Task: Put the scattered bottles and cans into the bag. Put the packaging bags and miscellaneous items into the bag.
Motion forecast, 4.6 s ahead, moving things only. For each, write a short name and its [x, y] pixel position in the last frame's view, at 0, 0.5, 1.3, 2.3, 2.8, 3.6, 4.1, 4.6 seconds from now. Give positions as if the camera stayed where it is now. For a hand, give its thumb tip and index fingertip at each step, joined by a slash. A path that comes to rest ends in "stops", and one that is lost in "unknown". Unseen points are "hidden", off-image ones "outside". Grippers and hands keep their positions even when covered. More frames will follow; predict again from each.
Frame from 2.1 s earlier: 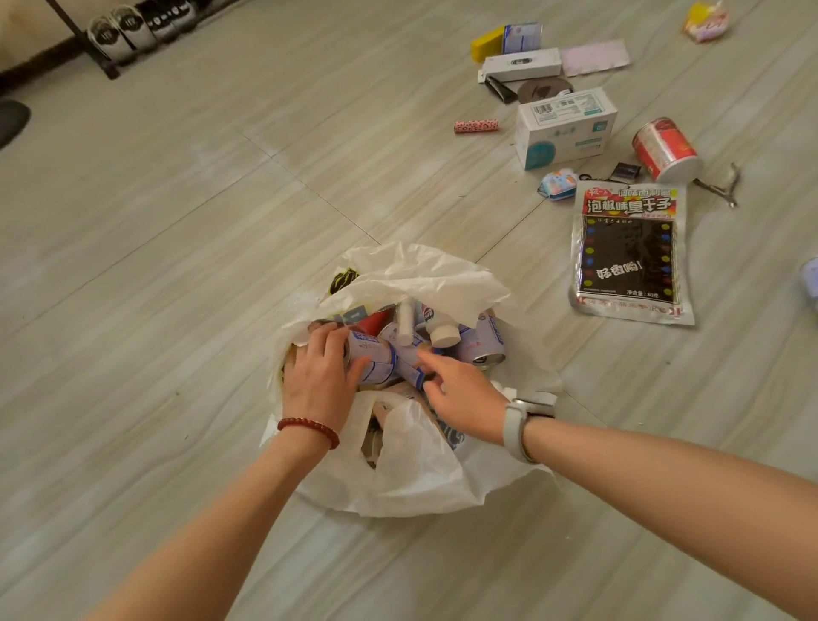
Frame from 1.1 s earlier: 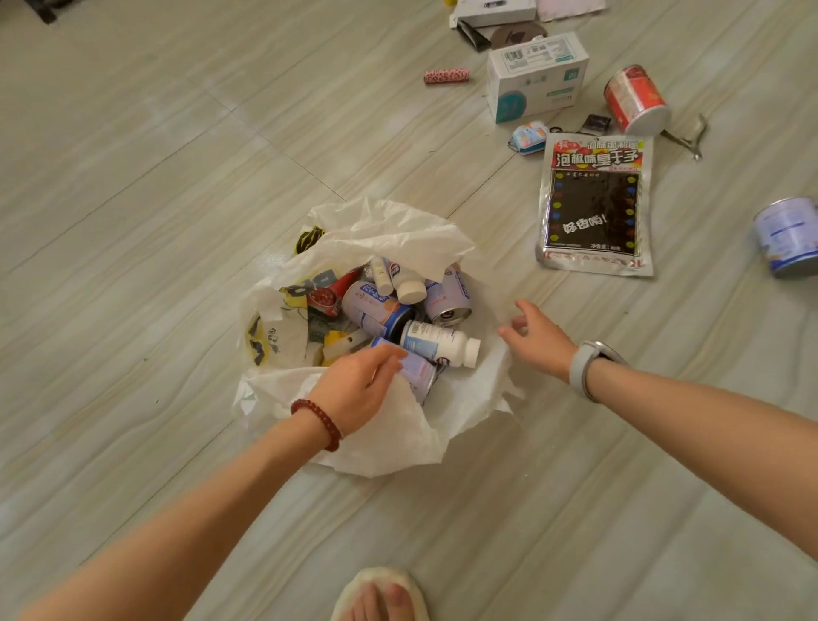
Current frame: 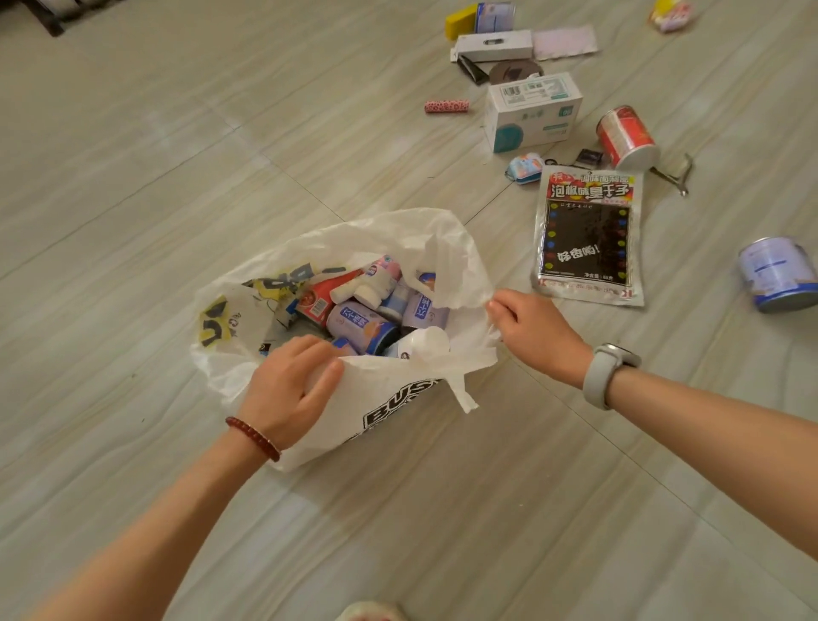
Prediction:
white plastic bag: [351, 333] [334, 338] [334, 338] [334, 338] [334, 338] [377, 394] [361, 373] [349, 331]
lavender and blue can: [778, 274] [778, 274] [747, 273] [405, 344] [403, 358] [409, 435] [409, 435] hidden
dark snack packet: [589, 234] [589, 234] [596, 238] [281, 171] [293, 190] [365, 268] [356, 369] [392, 355]
left hand: [340, 355]/[344, 360] [584, 243]/[572, 223] [582, 277]/[543, 261] [250, 233]/[249, 212] [258, 251]/[257, 226] [328, 376]/[314, 378] [293, 348]/[263, 365] [331, 290]/[324, 301]
right hand: [490, 299]/[501, 323] [697, 282]/[708, 261] [722, 296]/[770, 275] [409, 369]/[412, 310] [409, 360]/[400, 349] [446, 283]/[425, 256] [374, 306]/[366, 306] [439, 328]/[418, 309]

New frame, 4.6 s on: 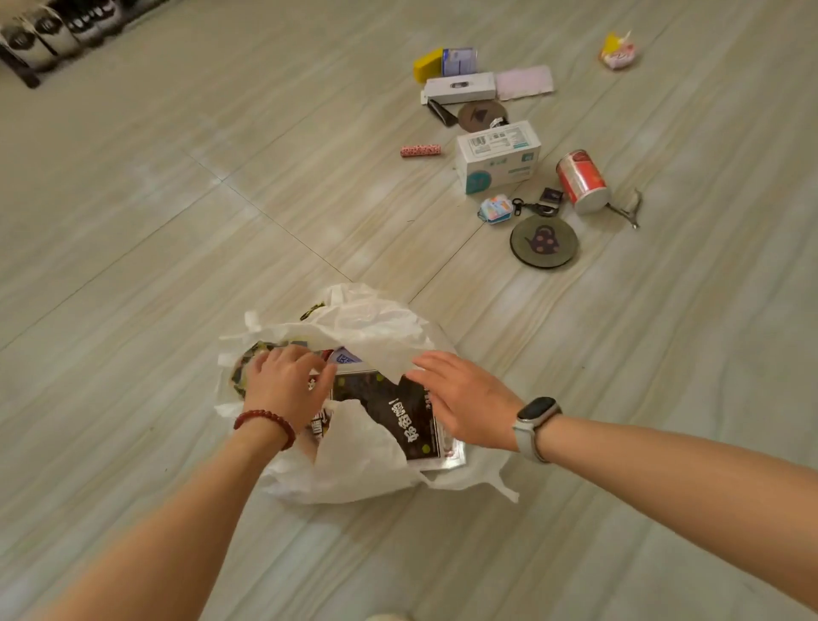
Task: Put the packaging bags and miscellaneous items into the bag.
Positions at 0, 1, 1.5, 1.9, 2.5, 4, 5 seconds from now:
dark snack packet: [390, 410] [354, 383] stops
red can with white lid: [582, 181] [582, 181] [582, 181] [582, 181] [582, 181] [513, 229] [320, 390]
round gray teapot coasters: [544, 241] [544, 241] [544, 241] [544, 241] [544, 241] [522, 282] [414, 407]

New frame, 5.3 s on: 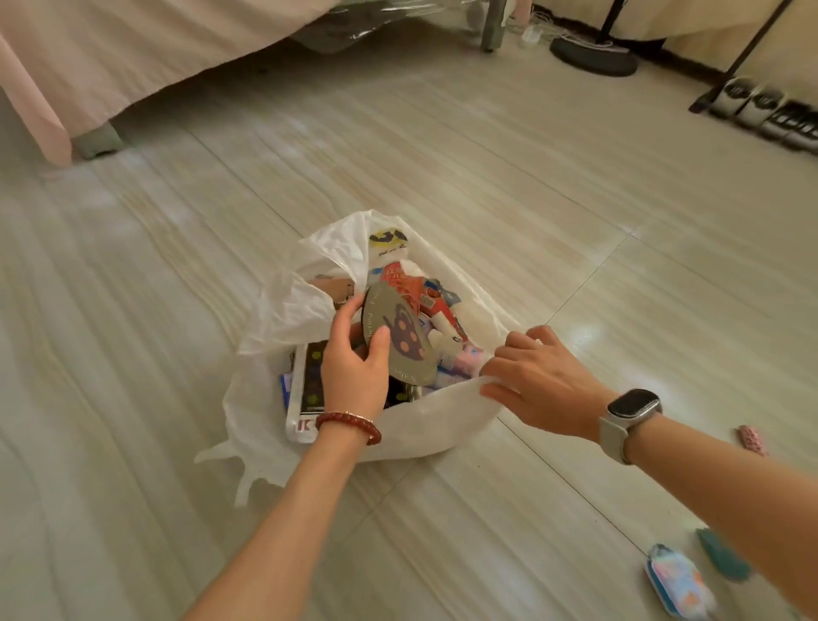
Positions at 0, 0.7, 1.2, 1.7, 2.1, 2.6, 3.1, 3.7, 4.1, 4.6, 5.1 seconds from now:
white plastic bag: [364, 352] [393, 352] [447, 380] [467, 436] [451, 427] stops
round gray teapot coasters: [399, 333] [538, 396] stops
pastel blue earbud case: [679, 583] [679, 583] [679, 583] [679, 583] [679, 583] [655, 578] outside [754, 545] [524, 436] [471, 448] [419, 460]
black keychain with square tag: outside outside outside outside outside outside outside outside [478, 412] [455, 435] [455, 435]
white and teal box: [729, 553] [729, 553] [729, 553] [729, 553] [729, 553] [729, 553] [729, 553] [729, 553] [729, 553] [745, 559] [717, 542]
left hand: [381, 324]/[364, 290] [265, 349]/[255, 363] [352, 391]/[354, 409] [432, 517]/[417, 550] [736, 537]/[693, 487] outside outside outside [514, 453]/[524, 390] outside outside
right hand: [478, 381]/[478, 377] [546, 382]/[547, 387] [642, 338]/[624, 340] [692, 418]/[667, 419] [792, 449]/[758, 407] [677, 592]/[652, 555] outside [800, 565]/[785, 530] [634, 473]/[612, 419] [800, 591]/[793, 536] outside

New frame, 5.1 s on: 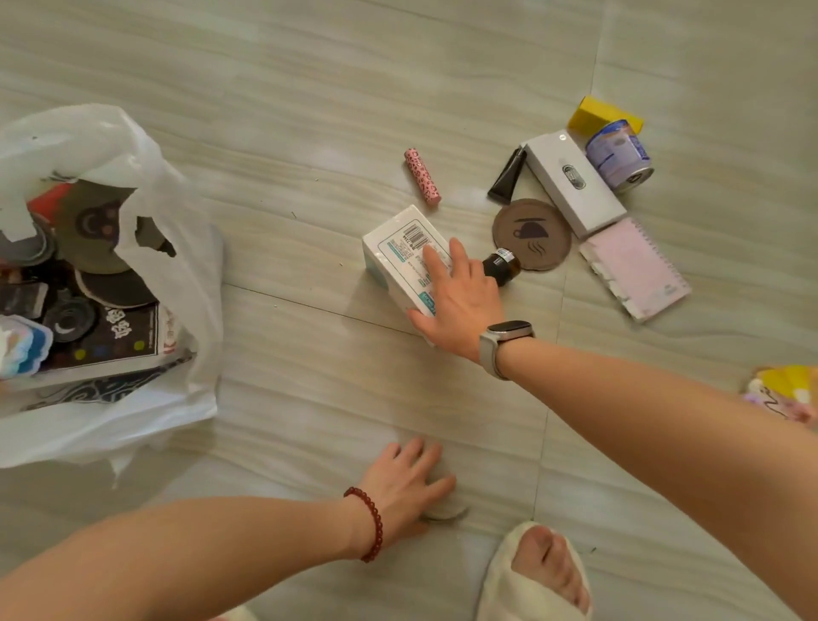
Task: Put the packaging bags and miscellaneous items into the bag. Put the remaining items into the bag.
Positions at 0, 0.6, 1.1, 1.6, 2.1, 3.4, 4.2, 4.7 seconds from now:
white plastic bag: [96, 288] [96, 288] [96, 288] [134, 303] stops
metal nail nippers: [444, 512] [329, 413] [109, 380] outside outside hidden hidden hidden
white and teal box: [415, 266] [402, 296] [224, 356] [47, 238] [44, 227] hidden [33, 220] [33, 220]
small black jar: [501, 266] [501, 266] [501, 266] [501, 266] [501, 266] [495, 278] [90, 298] hidden
brown coffee-cup coaster: [532, 236] [532, 236] [532, 236] [532, 236] [532, 236] [523, 235] [206, 322] outside
left hand: [404, 565]/[424, 495] [348, 431]/[353, 385] [17, 326]/outside outside outside [497, 287]/[493, 260] [101, 329]/[72, 290] outside
right hand: [411, 309]/[428, 244] [406, 316]/[414, 260] [205, 356]/[183, 297] [58, 287]/[32, 235] [126, 289]/[76, 268] [549, 257]/[565, 251] [231, 257]/[211, 264] [76, 302]/[27, 259]

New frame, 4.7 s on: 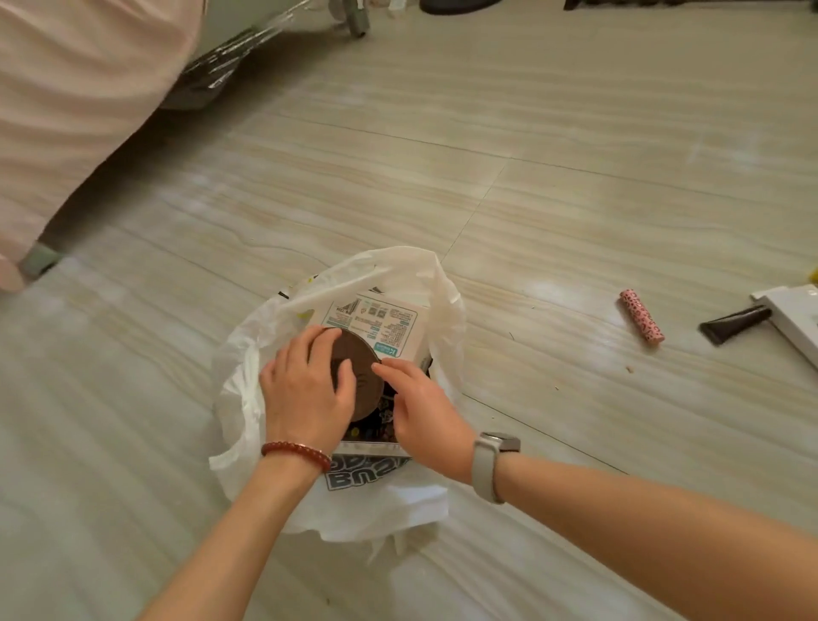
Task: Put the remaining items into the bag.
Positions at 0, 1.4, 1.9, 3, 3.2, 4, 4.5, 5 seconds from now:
white plastic bag: [343, 397] [343, 397] [343, 397] [343, 397] [343, 397] [362, 382] [358, 370] [363, 342]
brown coffee-cup coaster: [355, 371] hidden hidden [328, 353] [328, 353] [328, 353] [328, 353] hidden
pink spiral notebook: hidden outside outside [343, 416] [341, 426] [312, 382] stops
pink and yellow toy fan: hidden outside outside [438, 401] [377, 439] [294, 431] [283, 437] [283, 437]
left hand: [345, 363]/[335, 337] outside outside [331, 386]/[299, 385] [300, 376]/[279, 360] [117, 407]/[157, 414] [93, 432]/[135, 443] [120, 403]/[151, 425]
right hand: [398, 395]/[372, 358] outside outside [416, 417]/[406, 375] [370, 467]/[354, 402] [293, 444]/[275, 380] [405, 502]/[395, 485] [365, 400]/[361, 398]

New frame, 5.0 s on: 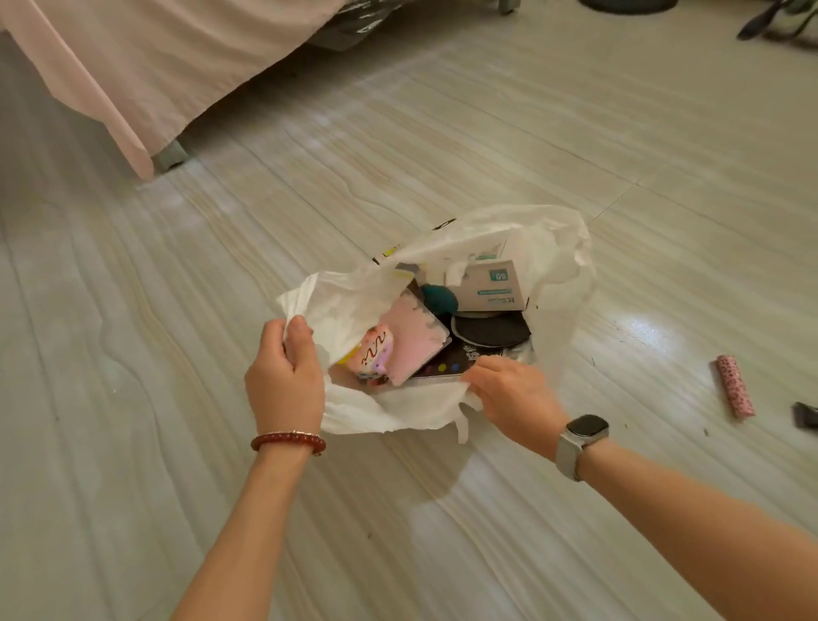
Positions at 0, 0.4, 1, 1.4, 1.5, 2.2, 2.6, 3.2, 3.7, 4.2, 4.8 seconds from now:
white plastic bag: [441, 320] [434, 340] [375, 362] stops
lavender and blue can: outside outside outside outside outside outside outside outside outside outside [734, 424]
pink patterned lipstick tube: [734, 385] [734, 385] [741, 377] [747, 372] [739, 369] [632, 414] [489, 345] [548, 373] stops
black cosmetic tube: [805, 416] [805, 416] [805, 416] outside [800, 418] [730, 424] [533, 354] [579, 358] hidden hidden hidden
long white smart-band box: outside outside outside outside outside outside outside outside outside outside [645, 433]
left hand: [292, 314]/[303, 340] [324, 349]/[268, 329] [673, 317]/[658, 287] [781, 395]/[727, 359] [763, 393]/[717, 361] [633, 425]/[609, 405] [472, 353]/[443, 338] [728, 377]/[715, 348] outside outside [652, 426]/[655, 376]
right hand: [468, 378]/[462, 374] [499, 432]/[486, 423] [745, 370]/[707, 353] outside outside [717, 403]/[708, 421] [529, 363]/[509, 347] [801, 384]/[769, 364] outside outside [747, 432]/[724, 411]

